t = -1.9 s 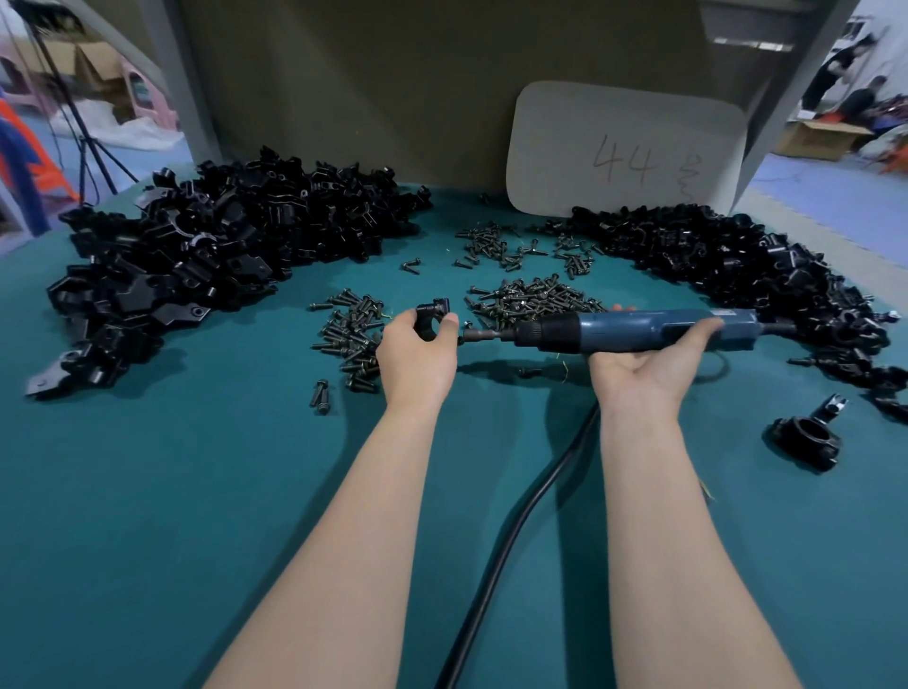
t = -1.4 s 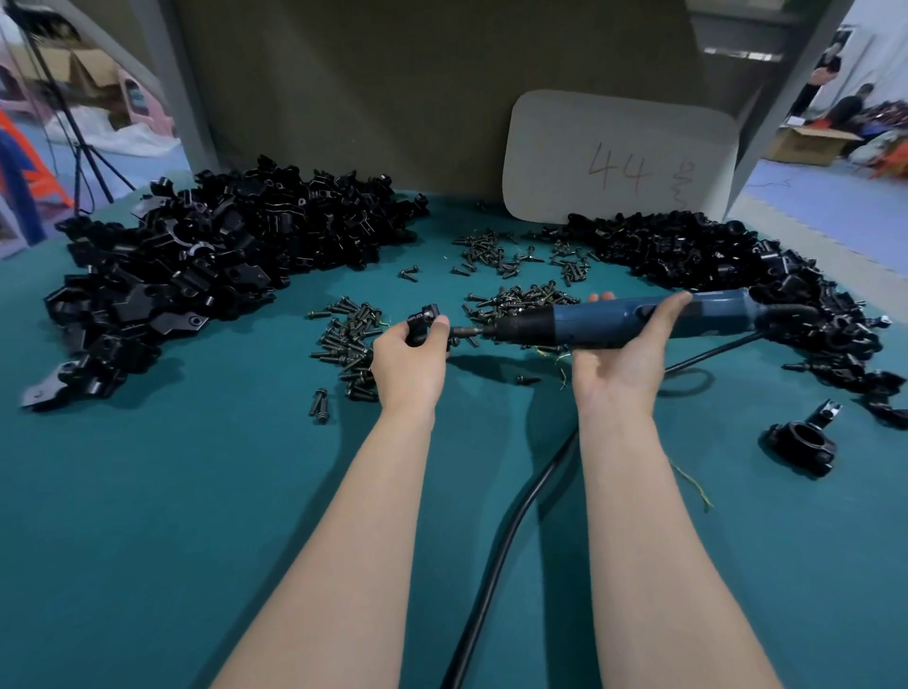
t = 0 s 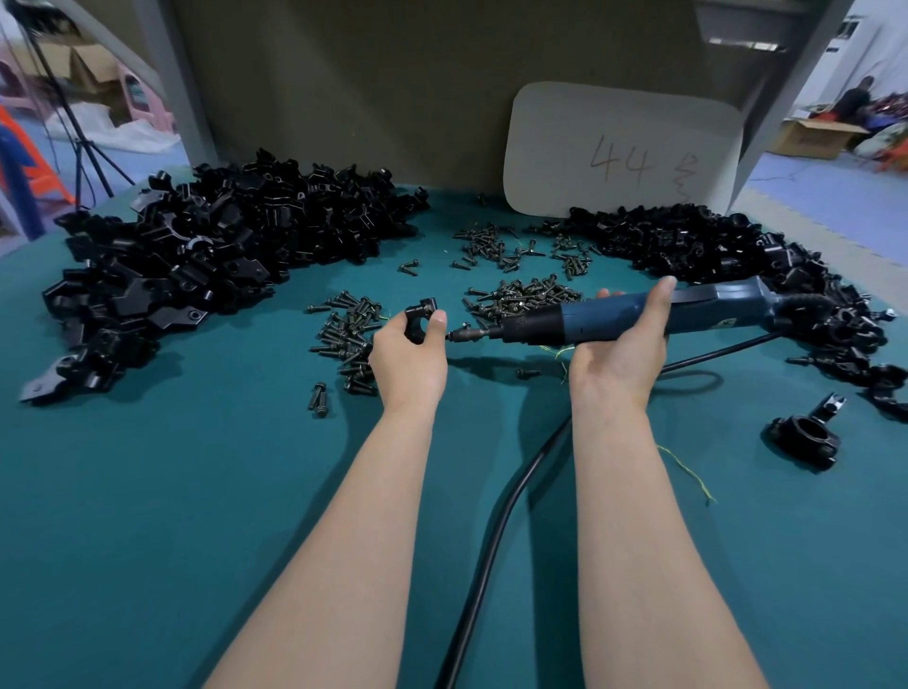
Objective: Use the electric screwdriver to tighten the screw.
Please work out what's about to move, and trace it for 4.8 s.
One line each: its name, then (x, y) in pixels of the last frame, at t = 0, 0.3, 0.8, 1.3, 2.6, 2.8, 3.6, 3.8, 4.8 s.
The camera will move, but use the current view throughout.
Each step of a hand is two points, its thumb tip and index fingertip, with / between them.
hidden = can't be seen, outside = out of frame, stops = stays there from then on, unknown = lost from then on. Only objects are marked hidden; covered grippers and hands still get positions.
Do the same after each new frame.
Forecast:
blue electric screwdriver: (631, 315) (626, 310) (620, 313) (620, 310) (618, 322) (618, 316) (630, 305) (629, 298) (620, 292)
left hand: (435, 305)/(433, 315) (435, 305)/(435, 325) (429, 304)/(423, 315) (429, 306)/(423, 314) (424, 305)/(427, 314) (426, 305)/(430, 318) (439, 314)/(433, 337) stops
right hand: (657, 282)/(640, 290) (649, 278)/(644, 284) (643, 278)/(634, 288) (670, 278)/(656, 280) (671, 287)/(655, 298) (667, 278)/(662, 290) (686, 269)/(656, 266) (677, 264)/(647, 258) (657, 255)/(636, 257)

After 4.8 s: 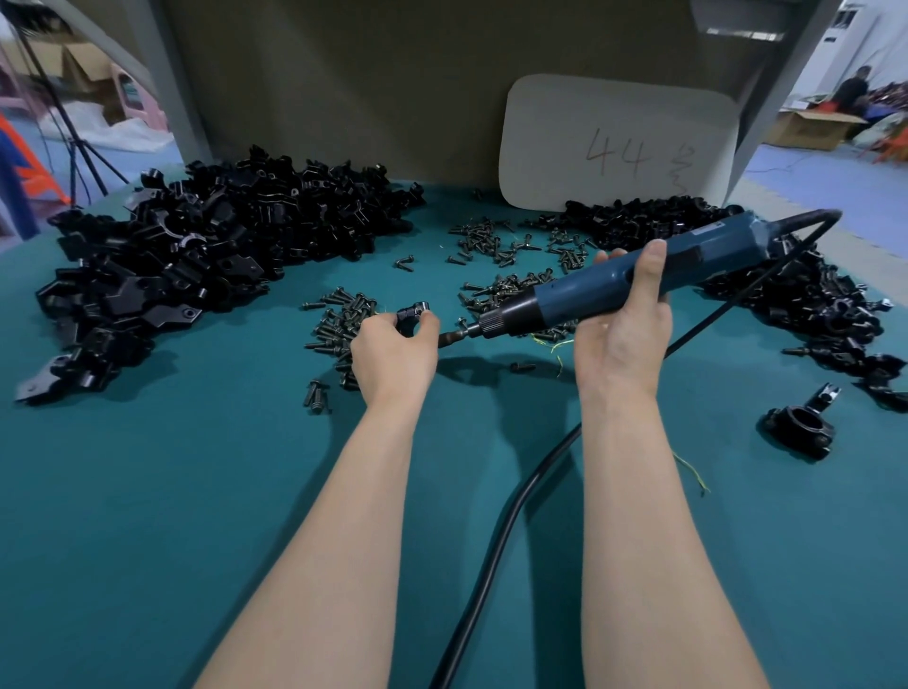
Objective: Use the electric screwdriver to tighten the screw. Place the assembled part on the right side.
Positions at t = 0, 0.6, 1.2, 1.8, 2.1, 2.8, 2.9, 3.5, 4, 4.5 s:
blue electric screwdriver: (613, 284) (609, 282) (608, 284) (642, 268) (657, 281) (606, 329) (604, 333) (585, 352) stops
black ring clamp with bracket: (410, 317) (407, 314) (409, 313) (428, 331) (429, 334) (466, 303) (477, 301) (759, 387) (767, 421) (767, 421)
left hand: (427, 308)/(426, 333) (423, 302)/(428, 323) (425, 305)/(424, 328) (440, 324)/(439, 358) (441, 326)/(426, 361) (487, 309)/(448, 259) (501, 307)/(462, 275) (739, 408)/(747, 400) (678, 309)/(689, 307) (274, 243)/(280, 237)
right hand: (650, 246)/(630, 249) (646, 246)/(629, 246) (644, 247)/(625, 249) (701, 243)/(651, 223) (725, 250)/(677, 230) (595, 308)/(680, 349) (592, 317)/(682, 352) (758, 391)/(746, 383) (735, 310)/(729, 287) (346, 260)/(343, 245)

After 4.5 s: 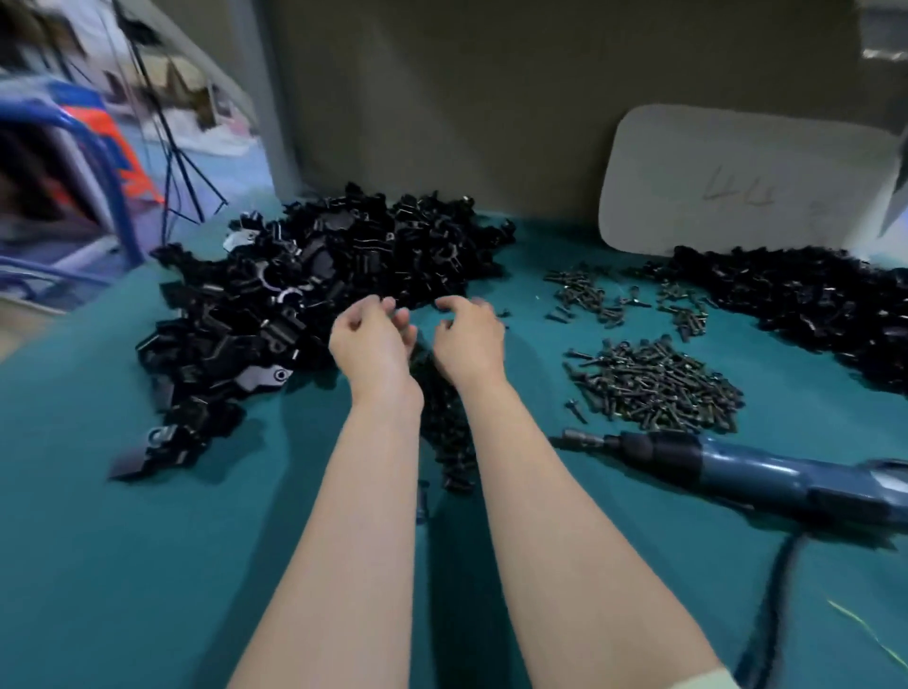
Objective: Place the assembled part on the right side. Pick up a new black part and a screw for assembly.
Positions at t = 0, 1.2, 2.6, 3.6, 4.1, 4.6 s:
black ring clamp with bracket: hidden hidden (818, 290) (543, 379) (561, 374) (554, 370)
small black clamp half: hidden hidden hidden (607, 372) (599, 376) (621, 388)
left hand: (374, 305)/(380, 298) (826, 288)/(775, 269) (846, 292)/(822, 286) (569, 384)/(558, 366) (605, 407)/(568, 347) (626, 401)/(580, 345)
right hand: (442, 318)/(437, 298) (878, 356)/(879, 326) (823, 331)/(835, 321) (623, 370)/(606, 340) (592, 384)/(611, 368) (637, 358)/(634, 360)

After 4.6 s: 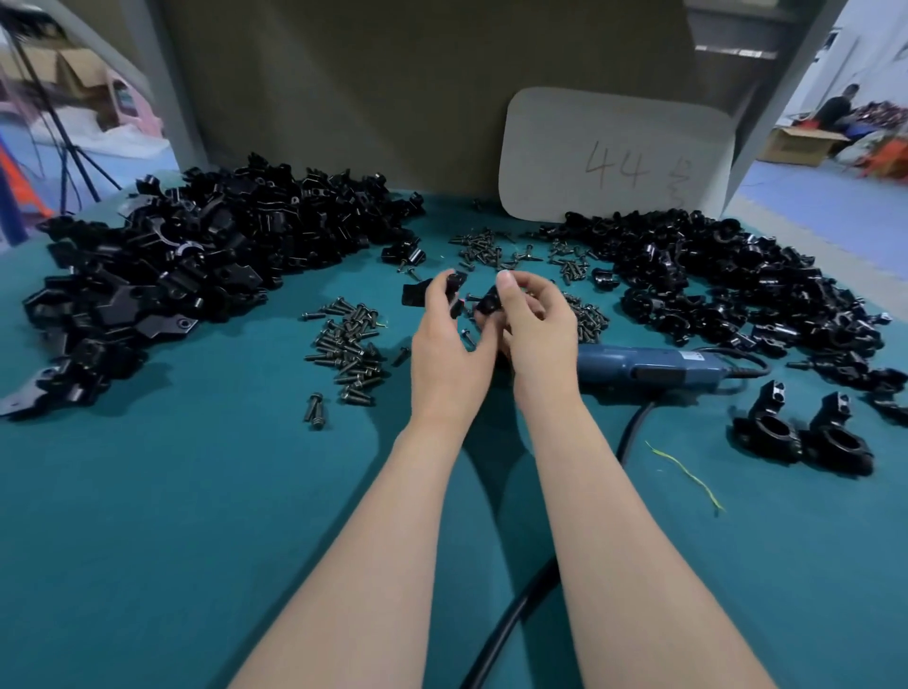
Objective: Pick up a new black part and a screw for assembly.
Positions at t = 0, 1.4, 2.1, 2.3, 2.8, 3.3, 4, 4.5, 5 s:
black ring clamp with bracket: (437, 293) (427, 305) (414, 307) (426, 305) (455, 301) (450, 306) (442, 312) (433, 313) (432, 314)
left hand: (496, 312)/(458, 271) (440, 284)/(439, 298) (423, 286)/(436, 305) (440, 286)/(449, 303) (478, 298)/(452, 290) (468, 300)/(453, 299) (463, 296)/(451, 317) (452, 299)/(445, 324) (448, 295)/(439, 316)
right hand: (500, 273)/(497, 275) (476, 297)/(460, 301) (493, 312)/(494, 306) (527, 269)/(522, 272) (453, 296)/(458, 303) (479, 280)/(468, 277) (458, 284)/(454, 280) (449, 283)/(434, 280) (436, 272)/(446, 282)

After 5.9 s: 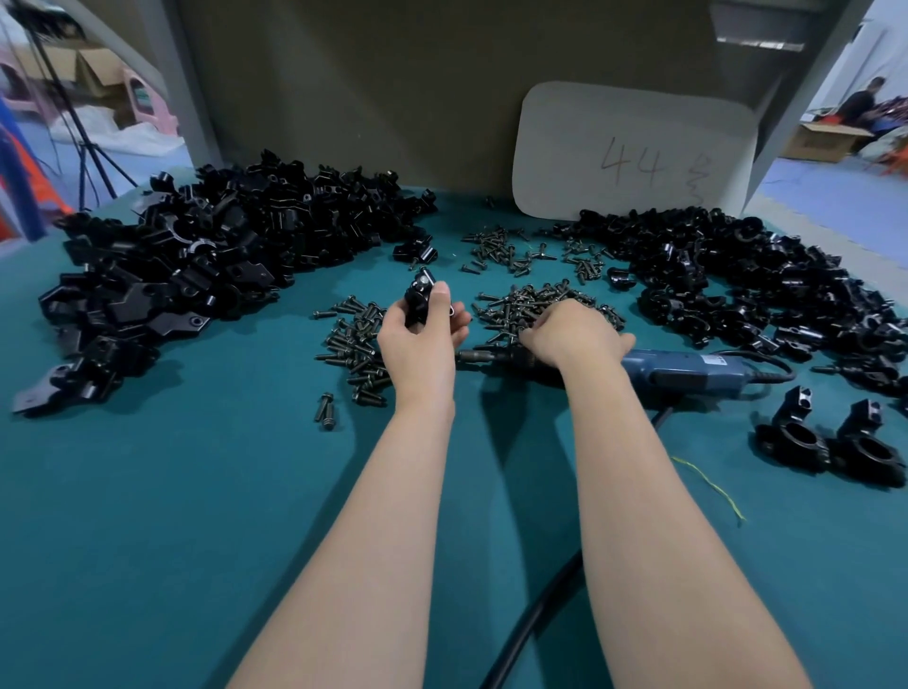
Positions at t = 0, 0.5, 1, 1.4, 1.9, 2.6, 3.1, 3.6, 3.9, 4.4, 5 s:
left hand: (435, 286)/(436, 294) (429, 281)/(436, 288) (432, 283)/(455, 292) (434, 285)/(453, 292) (438, 289)/(437, 290) (443, 285)/(434, 290) (444, 285)/(435, 289) (447, 290)/(436, 290) (448, 290)/(437, 291) (448, 291)/(449, 301) (452, 286)/(447, 294)
right hand: (523, 330)/(537, 333) (543, 336)/(538, 338) (536, 339)/(535, 337) (526, 335)/(521, 325) (460, 304)/(456, 303) (461, 292)/(459, 320) (454, 306)/(460, 322) (465, 293)/(468, 330) (459, 305)/(470, 340) (640, 327)/(676, 350) (631, 329)/(693, 353)

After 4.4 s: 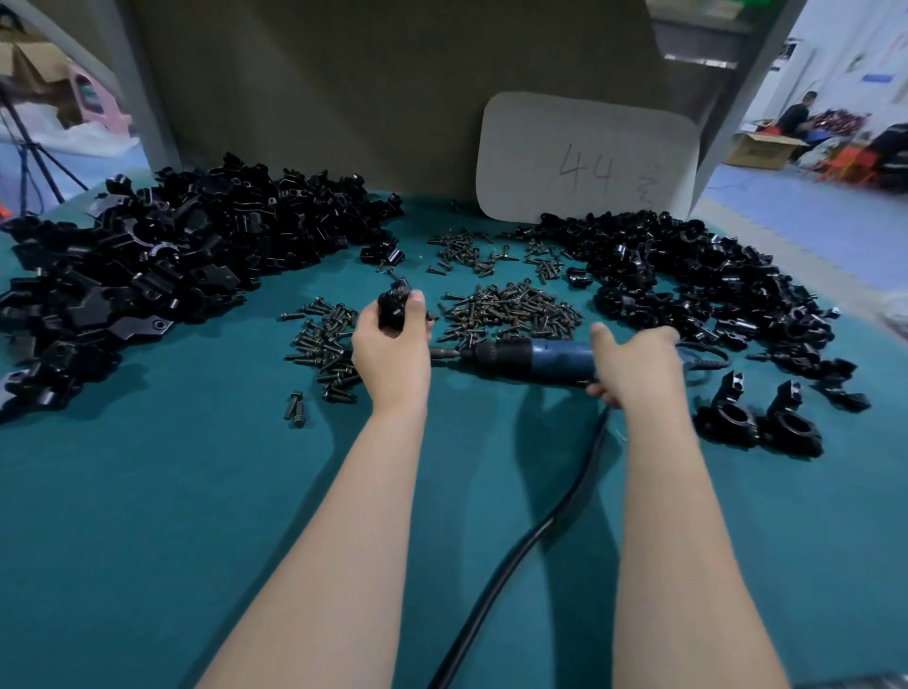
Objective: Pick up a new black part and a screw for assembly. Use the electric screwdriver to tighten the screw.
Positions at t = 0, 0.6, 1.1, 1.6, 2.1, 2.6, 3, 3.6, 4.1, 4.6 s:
blue electric screwdriver: (570, 361) (571, 355) (561, 337) (593, 304) (599, 320) (591, 324) (591, 328) (592, 327) (586, 326) (582, 326)
black ring clamp with bracket: (394, 305) (397, 303) (391, 309) (385, 311) (412, 319) stops
left hand: (414, 291)/(415, 300) (418, 286)/(413, 293) (409, 290)/(409, 299) (399, 291)/(398, 305) (426, 313)/(403, 324) (423, 317)/(399, 325) (427, 316)/(395, 314) (428, 321)/(399, 325) stops
right hand: (593, 322)/(627, 342) (587, 324)/(642, 344) (569, 295)/(585, 332) (612, 256)/(610, 277) (636, 282)/(622, 293) (624, 283)/(613, 296) (623, 290)/(601, 303) (618, 291)/(601, 300) (612, 292)/(597, 301) (607, 290)/(594, 300)

